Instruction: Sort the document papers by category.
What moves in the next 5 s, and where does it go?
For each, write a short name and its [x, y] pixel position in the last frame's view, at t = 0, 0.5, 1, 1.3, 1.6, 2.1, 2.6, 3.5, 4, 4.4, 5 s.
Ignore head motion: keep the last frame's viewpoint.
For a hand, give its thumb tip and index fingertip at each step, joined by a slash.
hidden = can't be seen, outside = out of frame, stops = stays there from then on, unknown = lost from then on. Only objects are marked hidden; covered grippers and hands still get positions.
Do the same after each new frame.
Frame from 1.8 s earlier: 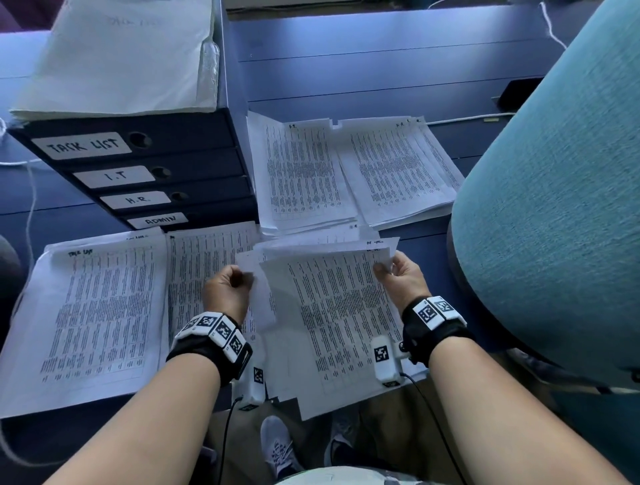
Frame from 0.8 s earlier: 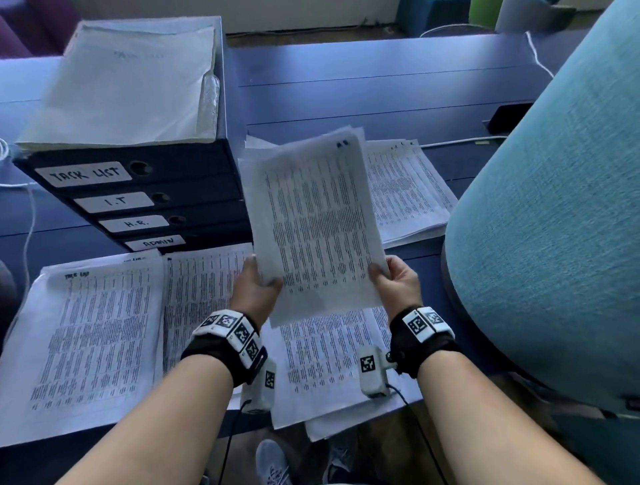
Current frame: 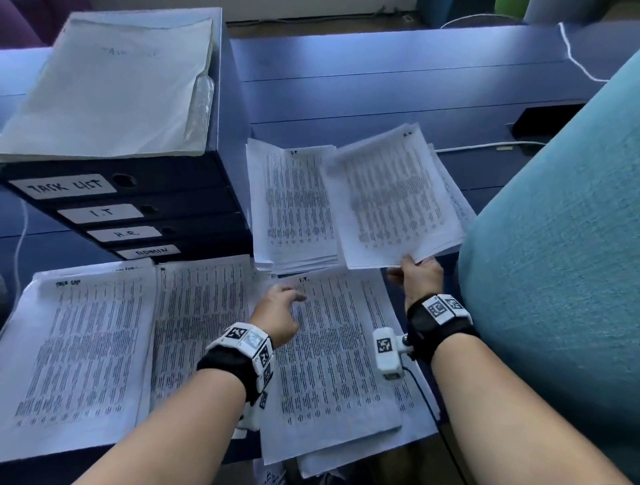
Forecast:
printed sheet marked I.T.: [326, 358] [326, 358] [326, 358] [326, 358] [314, 348] [318, 353] [315, 362] [318, 369] [309, 366] [298, 361] [282, 282]
printed sheets marked Admin: hidden hidden hidden hidden hidden hidden [251, 341] [254, 335] [253, 332] [324, 376] [324, 376]
left hand: [293, 322]/[307, 296] [280, 327]/[308, 300] [292, 329]/[284, 287] [268, 320]/[244, 288] [247, 317]/[246, 310] [264, 339]/[260, 326] [235, 328]/[228, 330] [218, 314]/[222, 329] [231, 320]/[227, 314] [246, 333]/[227, 301] [236, 315]/[230, 317]
right hand: [404, 254]/[407, 261] [411, 264]/[420, 246] [380, 270]/[386, 252] [375, 284]/[371, 274] [370, 305]/[369, 289] [359, 317]/[373, 295] [368, 321]/[369, 327] [365, 319]/[364, 328] [361, 316]/[362, 317] [363, 301]/[365, 303] [335, 316]/[339, 312]

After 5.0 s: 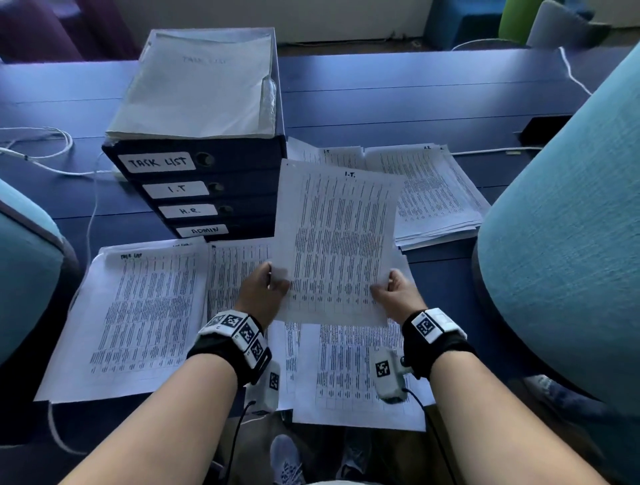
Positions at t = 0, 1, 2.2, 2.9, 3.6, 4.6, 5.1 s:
printed sheet marked I.T.: [335, 243] [343, 193] [335, 192] stops
printed sheets marked Admin: [345, 365] [345, 365] [345, 365] [333, 349] [295, 244] [257, 308] [249, 310]
left hand: [287, 280]/[281, 282] [310, 252]/[315, 228] [289, 282]/[279, 263] [302, 324]/[266, 272] [247, 243]/[239, 239] [184, 338]/[200, 299] [186, 328]/[196, 298]
right hand: [370, 285]/[373, 282] [389, 245]/[388, 228] [383, 273]/[380, 268] [355, 317]/[356, 284] [346, 239]/[366, 226] [300, 318]/[309, 286] [298, 314]/[314, 277]

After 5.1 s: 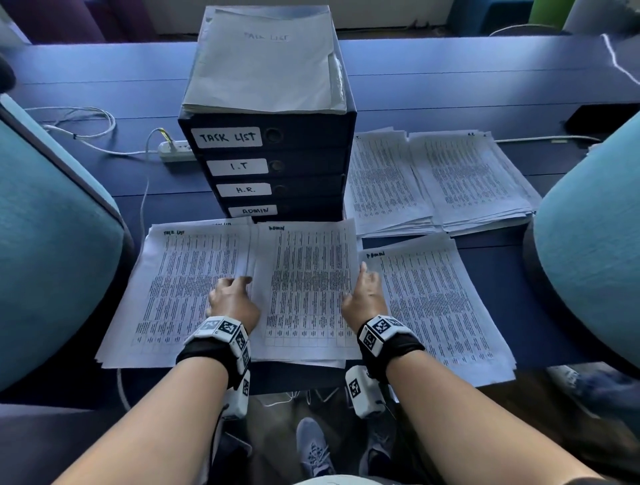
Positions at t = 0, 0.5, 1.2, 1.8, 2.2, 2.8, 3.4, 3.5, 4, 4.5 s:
printed sheets marked Admin: [434, 308] [434, 308] [434, 308] [441, 302] [441, 297] [433, 273] [339, 281] [327, 284] [310, 289] [305, 280]
left hand: [241, 306]/[248, 277] [294, 303]/[303, 281] [370, 288]/[378, 282] [373, 280]/[372, 270] [353, 263]/[354, 262] [370, 259]/[366, 264] [271, 295]/[275, 267] [265, 295]/[272, 272] [257, 305]/[260, 277] [316, 292]/[323, 273]
right hand: [350, 296]/[365, 260] [378, 292]/[375, 278] [439, 303]/[431, 277] [456, 269]/[473, 244] [471, 265]/[471, 267] [467, 244]/[473, 237] [382, 276]/[380, 254] [371, 281]/[364, 275] [359, 299]/[347, 281] [385, 276]/[379, 275]

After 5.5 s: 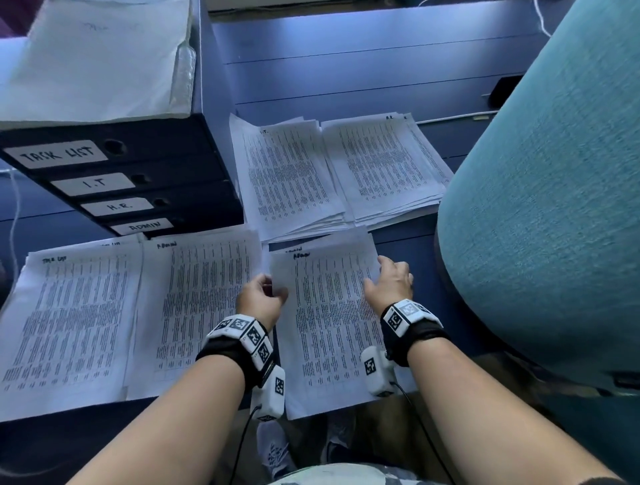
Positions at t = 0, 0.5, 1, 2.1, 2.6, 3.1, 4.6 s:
printed sheets marked Admin: [330, 320] [332, 307] [331, 309] [326, 279] [260, 267] [175, 309] [178, 306]
left hand: [286, 289]/[282, 286] [264, 276]/[266, 280] [266, 275]/[259, 272] [253, 252]/[239, 237] [234, 285]/[224, 286] [142, 316]/[120, 288] [242, 303]/[246, 278]
right hand: [367, 278]/[380, 258] [387, 270]/[383, 270] [375, 259]/[372, 257] [370, 235]/[375, 233] [311, 226]/[313, 216] [251, 303]/[258, 253] [341, 278]/[341, 262]

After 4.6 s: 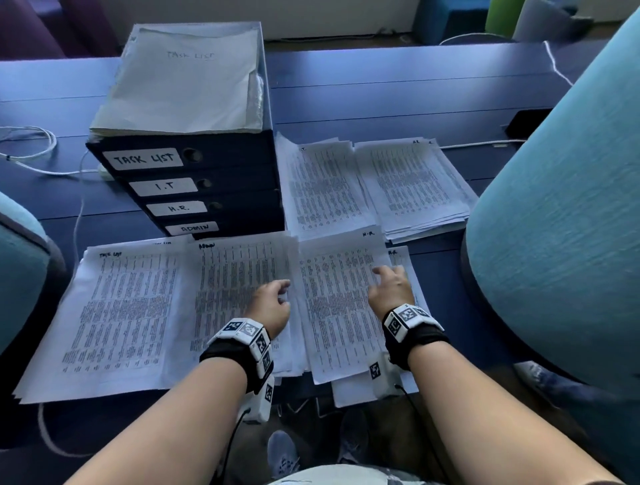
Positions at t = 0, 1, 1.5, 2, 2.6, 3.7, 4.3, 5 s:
printed sheets marked H.R.: [342, 302] [348, 288] [343, 294] [350, 288] [337, 302] [306, 300] [324, 311] [307, 319]
left hand: [283, 301]/[287, 280] [297, 284]/[286, 279] [295, 291]/[288, 286] [300, 282]/[289, 285] [280, 306]/[278, 302] [267, 292]/[254, 285] [281, 303]/[281, 287] [267, 311]/[241, 293]
right hand: [375, 284]/[374, 269] [408, 276]/[407, 265] [401, 285]/[401, 277] [399, 240]/[394, 246] [394, 298]/[411, 275] [386, 300]/[401, 277] [389, 260]/[384, 266] [381, 308]/[402, 287]

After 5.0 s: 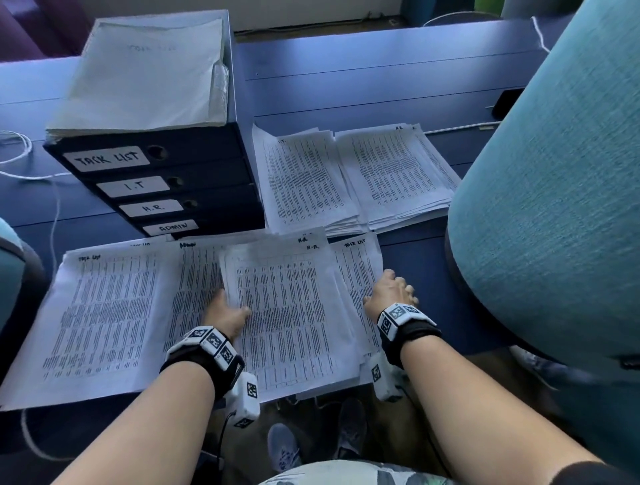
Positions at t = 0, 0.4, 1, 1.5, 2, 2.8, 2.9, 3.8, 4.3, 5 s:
printed sheets marked H.R.: [288, 315] [282, 307] [280, 271] [312, 226] [300, 185] [381, 187] [391, 184] [392, 174] stops
printed sheets marked Task List: [358, 285] [362, 275] [351, 287] [351, 287] [351, 287] [351, 287] [351, 287] [351, 287] [348, 291] [331, 285]
left hand: [249, 309]/[223, 292] [247, 306]/[239, 290] [243, 275]/[230, 261] [269, 255]/[265, 228] [276, 222]/[272, 207] [323, 274]/[318, 257] [322, 275]/[317, 257] [308, 268]/[305, 253] [304, 279]/[305, 270] [283, 276]/[276, 273]
right hand: [365, 300]/[386, 278] [387, 283]/[388, 260] [332, 263]/[336, 252] [361, 258]/[358, 242] [366, 235]/[389, 228] [407, 223]/[406, 221] [410, 224]/[413, 215] [396, 243]/[398, 228] [386, 269]/[392, 254] [376, 266]/[379, 262]

